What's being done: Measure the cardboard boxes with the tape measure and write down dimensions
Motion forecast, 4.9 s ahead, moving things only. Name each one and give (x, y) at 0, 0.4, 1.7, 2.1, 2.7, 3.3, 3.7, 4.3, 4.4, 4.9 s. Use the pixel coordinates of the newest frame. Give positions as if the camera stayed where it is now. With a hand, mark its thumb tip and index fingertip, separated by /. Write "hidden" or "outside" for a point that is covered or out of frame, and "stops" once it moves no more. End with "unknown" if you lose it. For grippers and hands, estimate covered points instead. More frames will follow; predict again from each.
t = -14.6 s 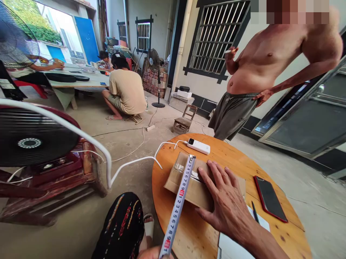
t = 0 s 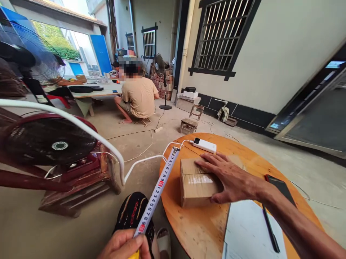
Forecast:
brown cardboard box: (201, 181) (208, 181) (205, 194) (208, 207) (202, 204) (202, 202) (203, 200) (206, 193) (203, 193) (209, 190)
yellow tape measure: hidden hidden hidden (156, 247) (139, 249) (141, 240) (141, 236) (111, 250) outside outside
right hand: (214, 196)/(196, 161) (223, 183)/(217, 157) (233, 180)/(234, 160) (237, 191)/(246, 164) (229, 190)/(236, 166) (227, 188)/(232, 166) (229, 188)/(234, 167) (226, 214)/(213, 165) (223, 212)/(205, 164) (217, 176)/(207, 167)

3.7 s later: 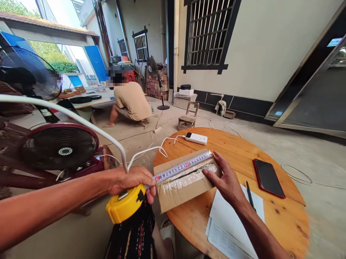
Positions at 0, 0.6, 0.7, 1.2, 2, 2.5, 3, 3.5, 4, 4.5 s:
brown cardboard box: (185, 181) (187, 175) (185, 175) (190, 173) (188, 175) (188, 176) (183, 185) (192, 163) (196, 149) (196, 148)
yellow tape measure: (126, 204) (104, 212) (98, 223) (123, 235) (149, 238) (150, 241) (147, 232) (169, 207) (153, 221) (154, 228)
left hand: (158, 182)/(157, 196) (139, 181)/(141, 192) (134, 188)/(137, 201) (141, 209)/(145, 224) (160, 211)/(165, 221) (161, 213)/(166, 226) (156, 205)/(162, 215) (177, 182)/(181, 190) (162, 199)/(168, 209) (162, 204)/(167, 213)
right hand: (206, 169)/(213, 152) (203, 190)/(193, 152) (201, 189)/(187, 152) (195, 159)/(190, 154) (193, 162)/(189, 153) (192, 163)/(191, 157) (192, 173)/(187, 161) (200, 162)/(193, 153) (200, 152)/(195, 143) (233, 169)/(229, 161)

